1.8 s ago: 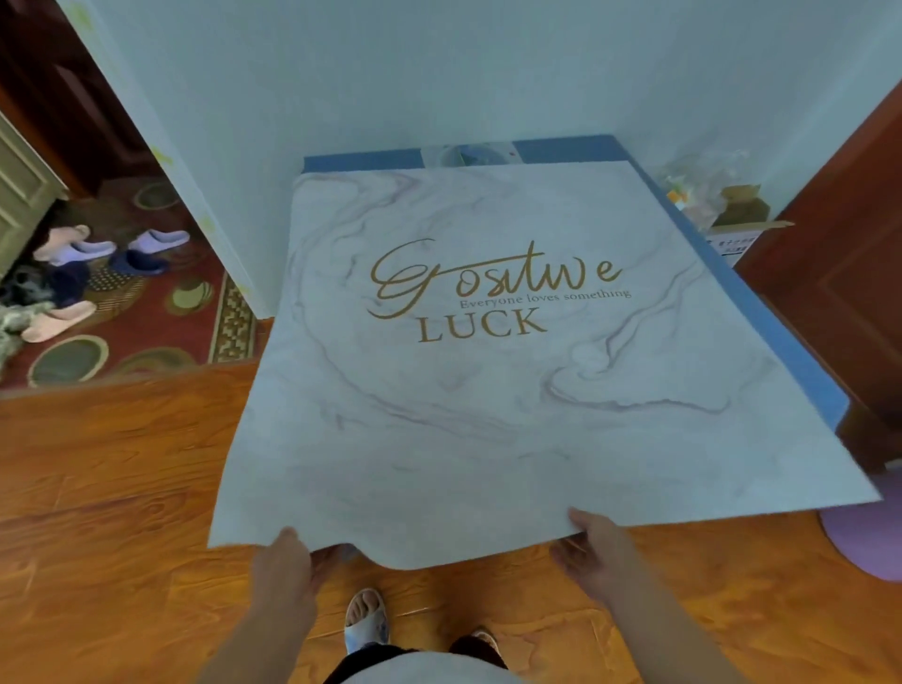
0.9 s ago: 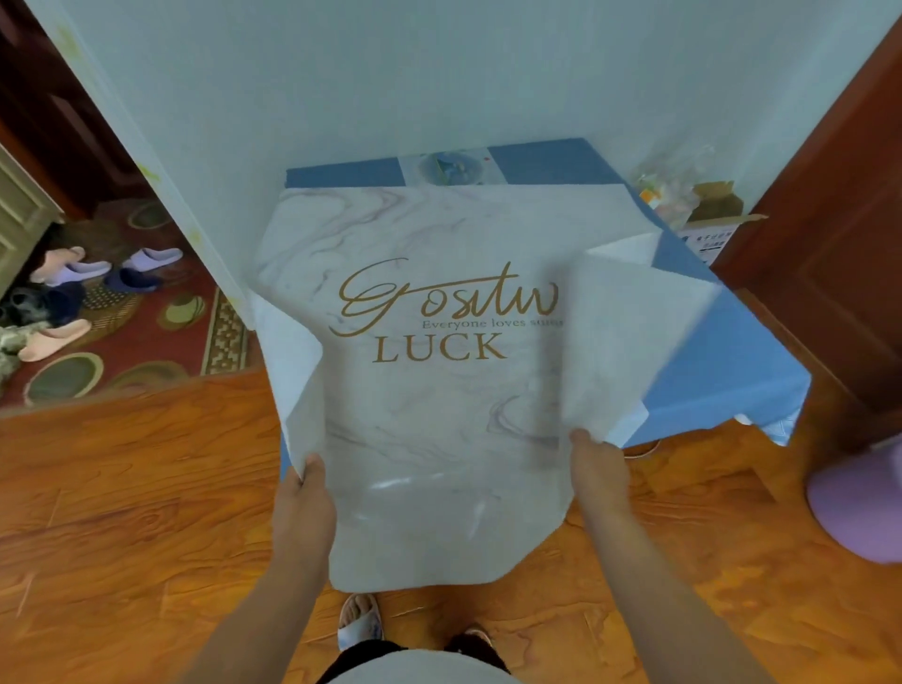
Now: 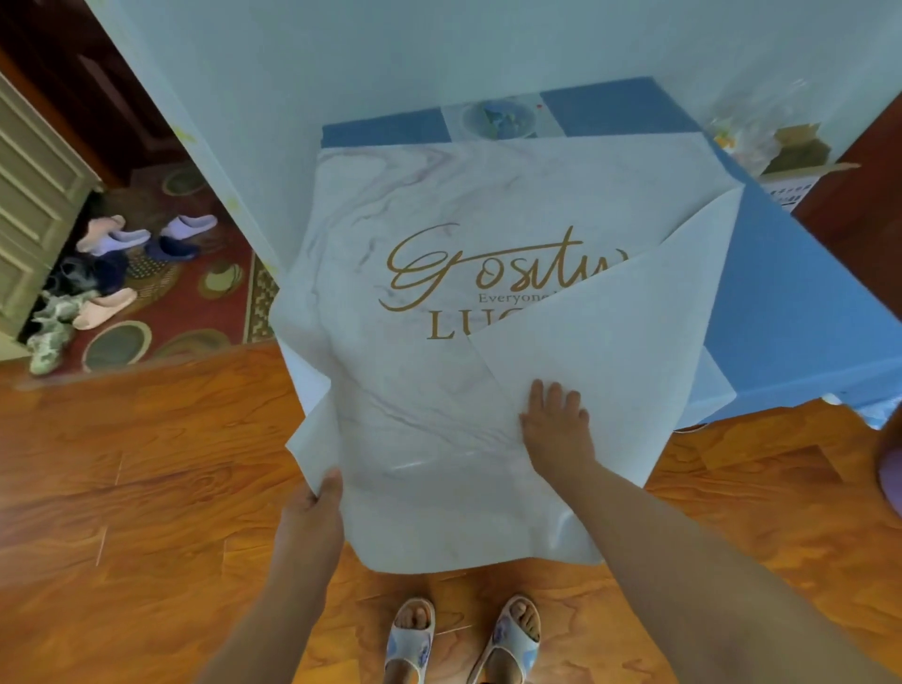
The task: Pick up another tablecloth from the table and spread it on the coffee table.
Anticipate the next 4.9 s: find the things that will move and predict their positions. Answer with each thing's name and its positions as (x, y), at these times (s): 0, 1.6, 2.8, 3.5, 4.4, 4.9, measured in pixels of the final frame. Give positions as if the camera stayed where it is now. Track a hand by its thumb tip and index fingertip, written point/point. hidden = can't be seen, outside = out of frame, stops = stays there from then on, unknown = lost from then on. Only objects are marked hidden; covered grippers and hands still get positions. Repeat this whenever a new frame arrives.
white marble-print tablecloth with gold lettering: (472, 353) outside hidden hidden hidden hidden

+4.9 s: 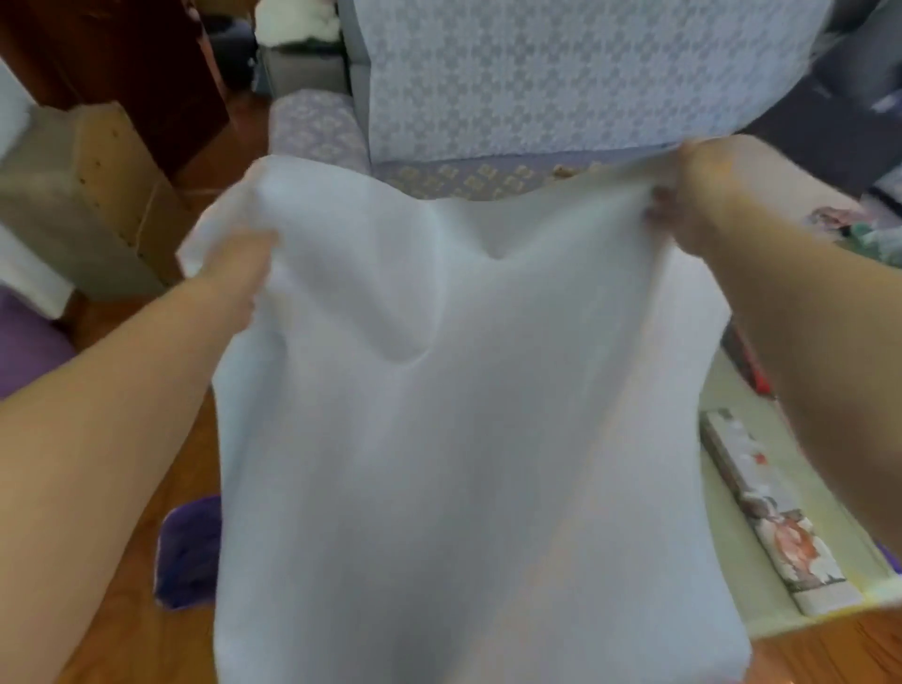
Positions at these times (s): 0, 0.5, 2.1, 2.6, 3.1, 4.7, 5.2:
white marble-print tablecloth with gold lettering: (447, 531) (454, 525) (551, 549) (546, 546) (531, 530) hidden hidden

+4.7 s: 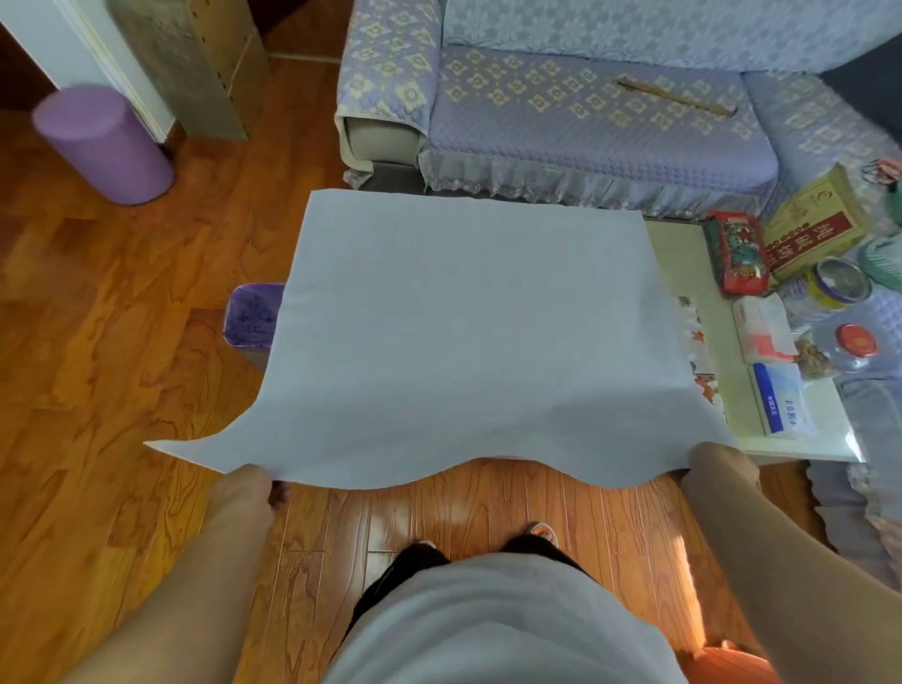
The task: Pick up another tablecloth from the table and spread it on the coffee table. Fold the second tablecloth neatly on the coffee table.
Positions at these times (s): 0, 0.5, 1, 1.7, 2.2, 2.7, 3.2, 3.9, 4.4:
white marble-print tablecloth with gold lettering: hidden hidden (462, 376) (481, 278) (450, 310) (412, 299) (400, 290) stops

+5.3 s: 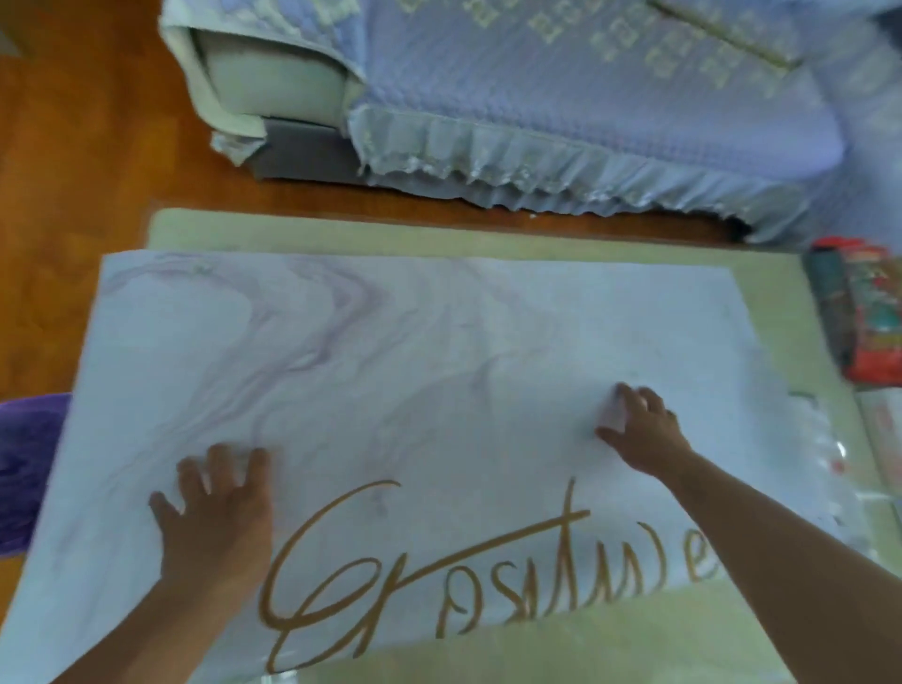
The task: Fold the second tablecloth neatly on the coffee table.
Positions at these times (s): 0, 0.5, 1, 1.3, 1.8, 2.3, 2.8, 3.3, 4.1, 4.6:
white marble-print tablecloth with gold lettering: (423, 430) (555, 433) (602, 435) (607, 439) (596, 435) (591, 438) (593, 438) (594, 442) (579, 424) (582, 423)
folded floral tablecloth: (820, 458) (820, 458) (820, 458) (820, 458) (820, 458) (820, 458) (820, 458) (820, 458) (824, 524) (869, 518)
left hand: (260, 521)/(261, 456) (608, 585)/(576, 497) (595, 559)/(572, 492) (606, 556)/(571, 498) (607, 554)/(575, 498) (608, 560)/(578, 502) (606, 557)/(569, 502) (615, 561)/(561, 500) (602, 560)/(540, 502) (598, 559)/(539, 502)
right hand: (598, 431)/(623, 391) (811, 499)/(816, 481) (844, 512)/(835, 508) (858, 539)/(853, 535) (837, 537)/(840, 551) (835, 550)/(843, 560) (836, 532)/(838, 549) (836, 537)/(847, 539) (848, 565)/(869, 570) outside

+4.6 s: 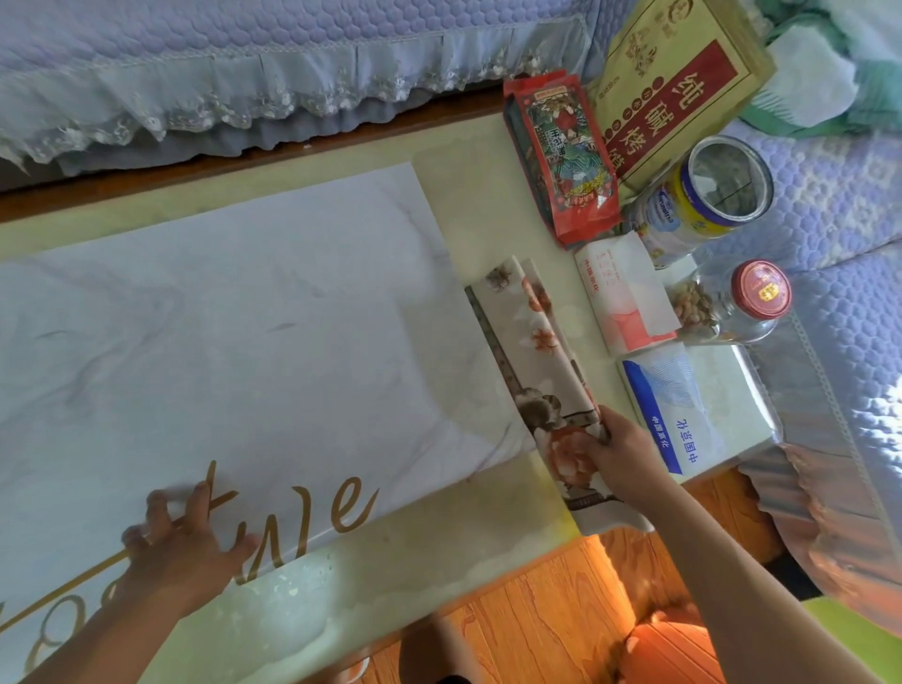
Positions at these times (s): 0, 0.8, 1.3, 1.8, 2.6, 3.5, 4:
white marble-print tablecloth with gold lettering: (240, 388) (244, 386) (239, 381) (244, 367) (272, 359) (230, 410) (264, 404)
folded floral tablecloth: (550, 388) (566, 344) (564, 352) stops
left hand: (256, 526)/(199, 485) (260, 525)/(202, 489) (261, 524)/(203, 484) (262, 535)/(205, 489) (311, 527)/(298, 477) (299, 532)/(297, 475) (299, 532)/(294, 474)
right hand: (572, 434)/(576, 424) (593, 394)/(588, 385) (388, 439)/(390, 393) (461, 425)/(473, 381) (467, 422)/(476, 379) (353, 591)/(354, 533) (476, 515)/(477, 468)

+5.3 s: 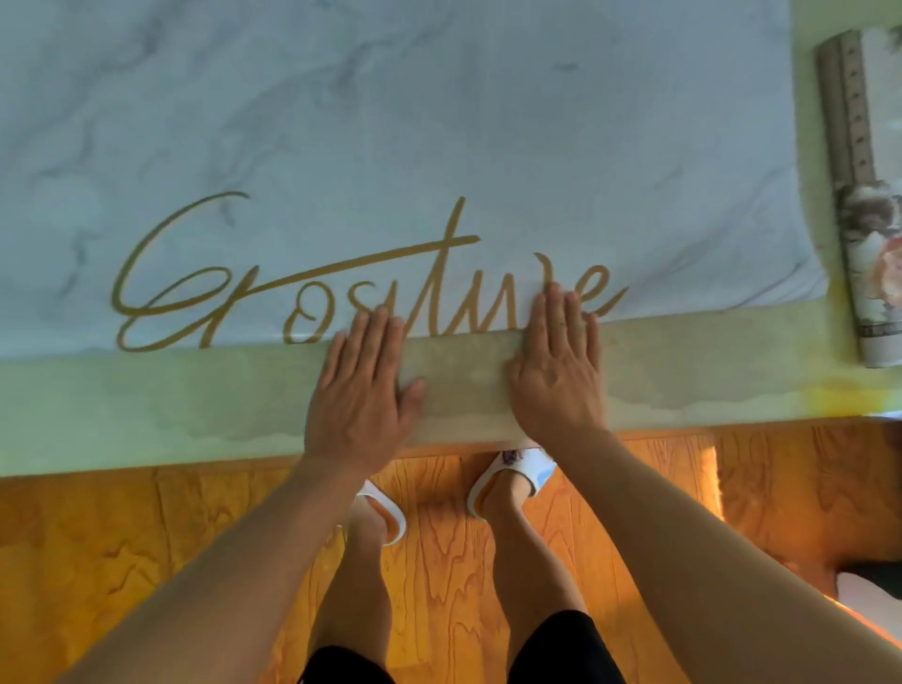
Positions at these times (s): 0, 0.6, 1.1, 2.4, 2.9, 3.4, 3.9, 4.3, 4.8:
white marble-print tablecloth with gold lettering: (381, 162) (300, 162) (165, 165) (111, 166) (90, 179) (196, 79) (523, 124) (567, 135) (586, 119)
left hand: (415, 377)/(388, 318) (215, 393)/(184, 336) (161, 401)/(135, 341) outside/(6, 372) outside (175, 235)/(224, 196) (404, 355)/(377, 278) (398, 335)/(322, 270) (350, 357)/(357, 243)
right hand: (528, 350)/(553, 294) (377, 392)/(374, 323) (153, 310)/(164, 251) (165, 319)/(176, 262) (157, 329)/(167, 267) outside (596, 221)/(597, 213) (779, 182)/(784, 179) (769, 220)/(765, 213)

